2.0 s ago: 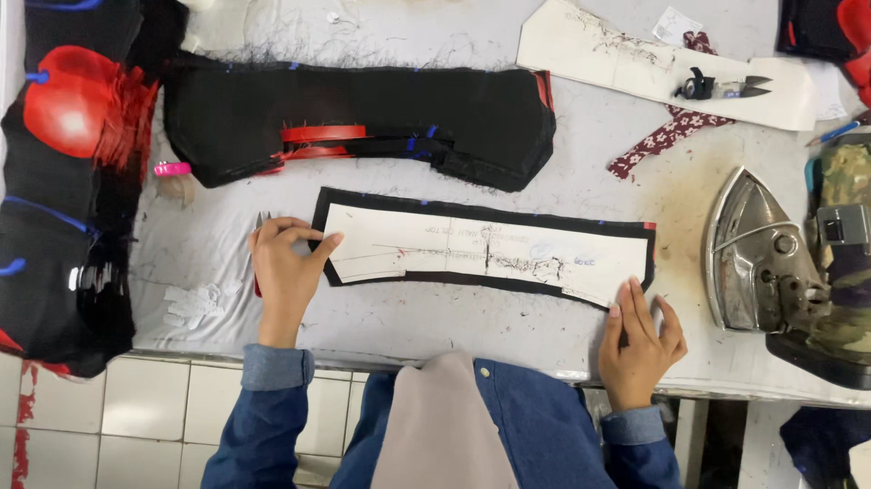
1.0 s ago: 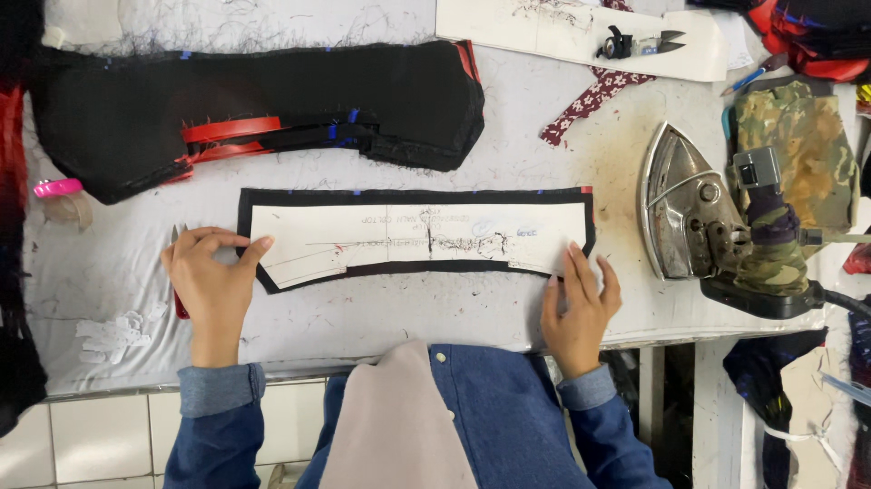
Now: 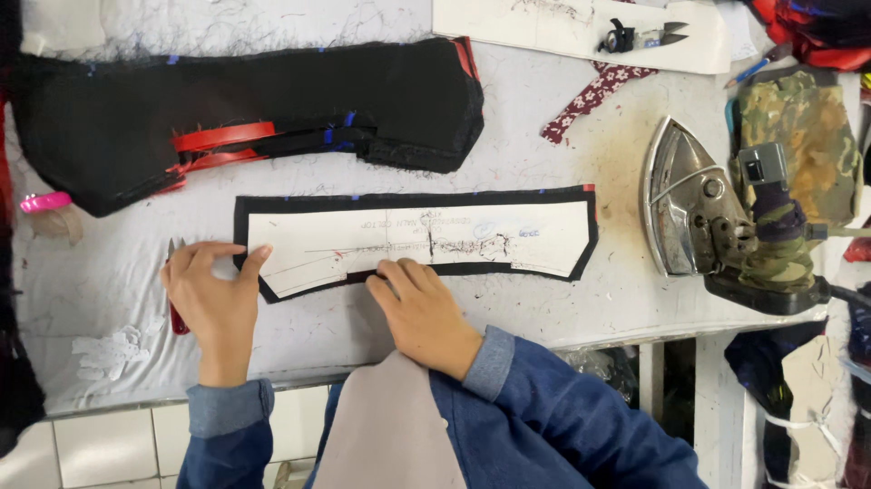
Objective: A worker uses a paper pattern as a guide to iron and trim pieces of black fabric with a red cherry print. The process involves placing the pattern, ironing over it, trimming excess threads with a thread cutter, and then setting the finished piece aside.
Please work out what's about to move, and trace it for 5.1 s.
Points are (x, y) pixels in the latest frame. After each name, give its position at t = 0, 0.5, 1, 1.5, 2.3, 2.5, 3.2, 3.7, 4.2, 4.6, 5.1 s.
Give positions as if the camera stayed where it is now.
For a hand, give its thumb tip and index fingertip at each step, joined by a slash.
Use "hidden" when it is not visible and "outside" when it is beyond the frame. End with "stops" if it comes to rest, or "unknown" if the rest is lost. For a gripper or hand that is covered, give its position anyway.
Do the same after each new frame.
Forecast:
red thread snips: (177, 292) (163, 285) (491, 262) (508, 324) (490, 306) (497, 319) (366, 324) (345, 316) (347, 317) (347, 314) (242, 303)
left hand: (265, 252)/(238, 252) (195, 294)/(182, 289) (456, 283)/(465, 276) (497, 283)/(509, 256) (492, 282)/(511, 259) (493, 284)/(511, 262) (316, 296)/(325, 270) (312, 295)/(331, 271) (311, 298)/(328, 272) (311, 301)/(328, 275) (123, 272)/(141, 255)
right hand: (396, 301)/(372, 284) (409, 312)/(391, 305) (495, 269)/(475, 243) (529, 300)/(506, 324) (505, 285)/(489, 311) (516, 300)/(496, 330) (378, 306)/(359, 346) (348, 300)/(329, 335) (345, 299)/(330, 333) (346, 297)/(334, 329) (239, 319)/(247, 309)

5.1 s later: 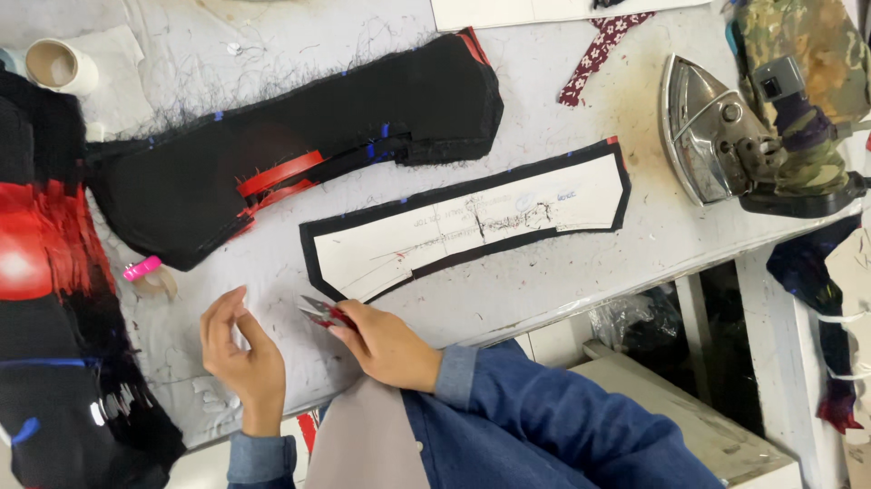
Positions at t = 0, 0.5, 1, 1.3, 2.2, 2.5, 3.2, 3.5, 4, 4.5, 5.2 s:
red thread snips: (331, 315) (456, 305) (426, 307) (430, 307) (431, 299) (431, 298) (389, 320) (306, 326) (270, 328) stops
left hand: (237, 308)/(247, 290) (395, 293)/(401, 274) (391, 294)/(403, 271) (389, 293)/(399, 269) (388, 295)/(399, 271) (390, 296)/(400, 272) (243, 313)/(253, 294) (273, 313)/(283, 292) (542, 257)/(525, 211) (537, 230)/(518, 205) (532, 238)/(530, 229)
right hand: (340, 328)/(341, 319) (452, 294)/(442, 311) (426, 296)/(410, 328) (421, 293)/(410, 324) (422, 288)/(417, 320) (422, 289)/(417, 318) (370, 337)/(375, 324) (456, 291)/(450, 280) (549, 226)/(548, 225) (756, 69)/(772, 72) (369, 330)/(348, 317)

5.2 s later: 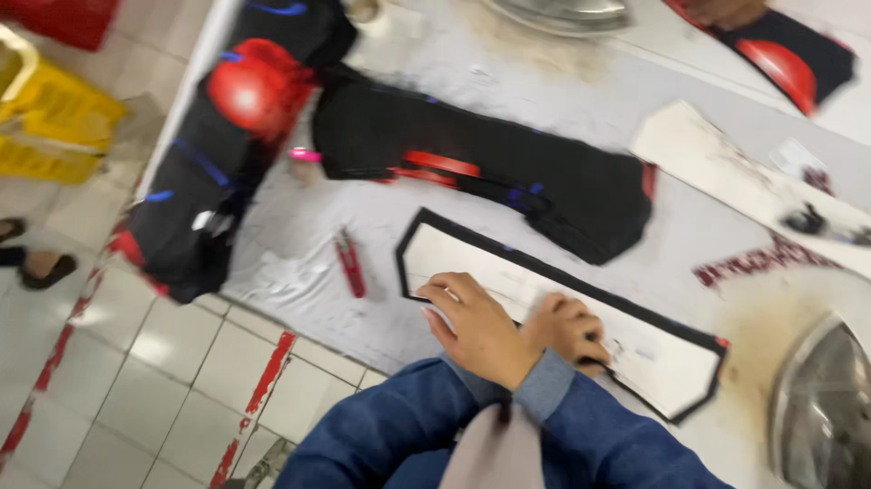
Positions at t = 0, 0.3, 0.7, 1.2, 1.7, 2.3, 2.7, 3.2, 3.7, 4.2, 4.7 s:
red thread snips: (350, 261) (357, 250) (579, 335) (592, 426) (589, 413) (547, 416) (548, 425) stops
steam iron with camouflage-wrapped handle: (830, 407) (830, 407) (830, 407) (830, 407) (830, 407) (830, 407) outside (691, 447) (662, 416) (717, 455) (611, 382)
left hand: (600, 366)/(604, 357) (565, 303)/(572, 303) (555, 351)/(562, 336) (627, 376)/(629, 378) (628, 373)/(627, 374) (618, 365)/(612, 359) (620, 368)/(603, 351) (616, 362)/(599, 347) (544, 355)/(546, 301) (542, 332)/(544, 302) (526, 299)/(534, 292)
right hand: (427, 313)/(421, 292) (339, 278)/(346, 234) (547, 363)/(545, 338) (640, 417)/(600, 434) (634, 401)/(602, 417) (567, 422)/(590, 405) outside (657, 477)/(669, 434) (614, 419)/(644, 397) (665, 449)/(698, 434) (557, 388)/(594, 373)

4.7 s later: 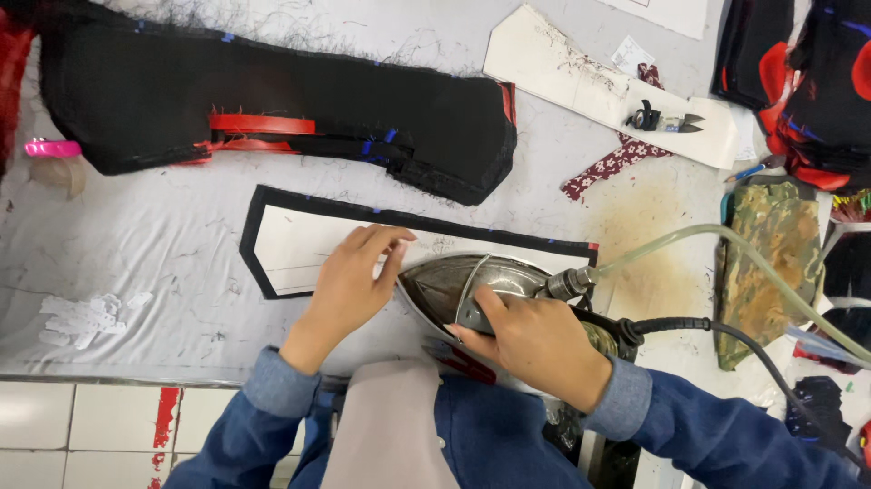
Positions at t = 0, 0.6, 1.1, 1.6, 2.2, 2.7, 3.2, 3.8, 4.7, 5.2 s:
white paper pattern: (422, 264) (422, 264) (422, 264) (422, 264) (422, 264) (439, 248) (421, 243) (469, 317) stops
black cherry-print fabric piece: (419, 261) (419, 261) (419, 261) (419, 261) (419, 261) (419, 261) (439, 260) (450, 251) (268, 92) (268, 92)
steam iron with camouflage-wrapped handle: (506, 310) (568, 299) (482, 318) (432, 281) (601, 315) (694, 269) stops
left hand: (404, 253)/(411, 243) (378, 278)/(367, 227) (369, 262)/(363, 224) (258, 240)/(279, 228) (361, 278)/(321, 223) (279, 276)/(246, 252) (294, 283)/(240, 236) (304, 205)/(286, 228) (55, 294)/(41, 271) outside
right hand: (457, 337)/(489, 309) (541, 315)/(559, 287) (421, 357)/(436, 312) (354, 306)/(393, 266) (602, 320)/(615, 294) (485, 256)/(503, 227) (538, 275)/(532, 260) (583, 268)/(593, 263) (151, 139)/(137, 129) (35, 162)/(33, 138)

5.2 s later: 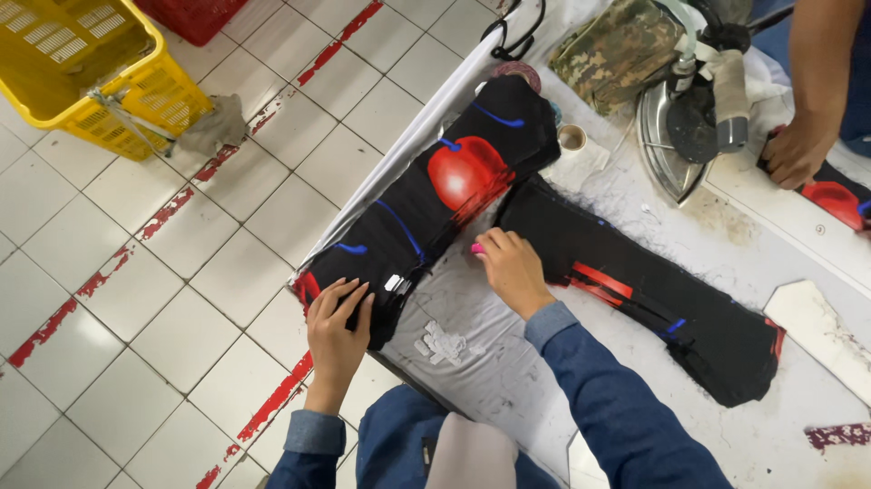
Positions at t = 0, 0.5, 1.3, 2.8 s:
black cherry-print fabric piece: (429, 211) (427, 208) (486, 380) (508, 418)
left hand: (370, 295)/(368, 286) (369, 302)/(342, 276) (470, 363)/(479, 360) (523, 410)/(538, 408)
right hand: (476, 251)/(478, 238) (384, 264)/(389, 264) (534, 387)/(529, 376) (551, 402)/(542, 397)

